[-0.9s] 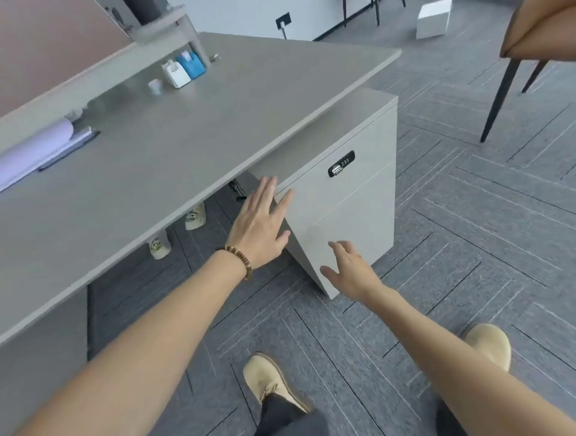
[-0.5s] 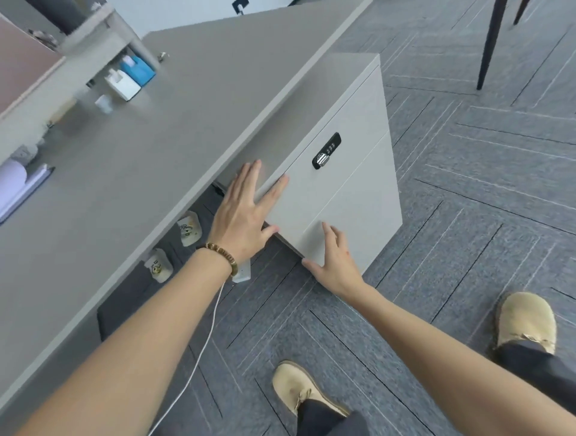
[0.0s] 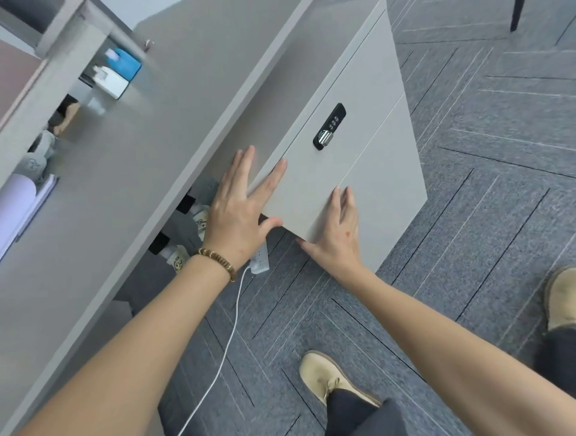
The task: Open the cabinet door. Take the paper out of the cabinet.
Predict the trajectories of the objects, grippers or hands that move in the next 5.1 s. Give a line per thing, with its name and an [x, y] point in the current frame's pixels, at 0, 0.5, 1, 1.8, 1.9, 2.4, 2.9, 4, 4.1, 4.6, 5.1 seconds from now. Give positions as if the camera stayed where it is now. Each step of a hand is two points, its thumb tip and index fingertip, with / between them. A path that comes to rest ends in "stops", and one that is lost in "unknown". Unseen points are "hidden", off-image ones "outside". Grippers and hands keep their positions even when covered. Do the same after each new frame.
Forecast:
light gray cabinet door: [373, 186] [401, 185] [443, 194] [506, 157] [508, 158] [454, 175] stops
stack of white paper: hidden hidden [354, 214] [354, 214] [354, 214] [354, 214] [354, 214] [348, 214] [351, 217] [379, 236] [380, 237]
left hand: [277, 219]/[278, 159] [280, 221]/[280, 158] [302, 221]/[282, 148] [337, 214]/[292, 163] [354, 211]/[305, 168] [385, 233]/[352, 221] [385, 237]/[357, 231] [379, 233]/[347, 240] [382, 235]/[349, 242] [402, 260]/[369, 270] [388, 255]/[367, 265]
right hand: [297, 240]/[340, 189] [342, 266]/[347, 228] [457, 274]/[452, 232] [543, 158]/[522, 112] [534, 157]/[521, 113] [416, 214]/[415, 187] [394, 214]/[396, 198] [382, 223]/[384, 199] [385, 225]/[388, 200] [415, 244]/[424, 226] [397, 233]/[408, 228]

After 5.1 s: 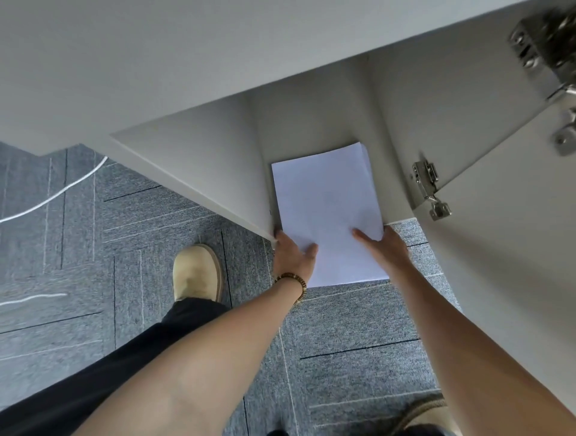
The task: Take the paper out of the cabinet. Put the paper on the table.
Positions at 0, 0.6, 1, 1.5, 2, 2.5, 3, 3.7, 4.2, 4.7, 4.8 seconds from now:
stack of white paper: [328, 216] [339, 263] outside hidden hidden hidden hidden hidden hidden hidden hidden
left hand: [317, 245]/[286, 234] [300, 290]/[293, 265] outside unknown
right hand: [351, 229]/[368, 230] [357, 294]/[381, 274] outside unknown

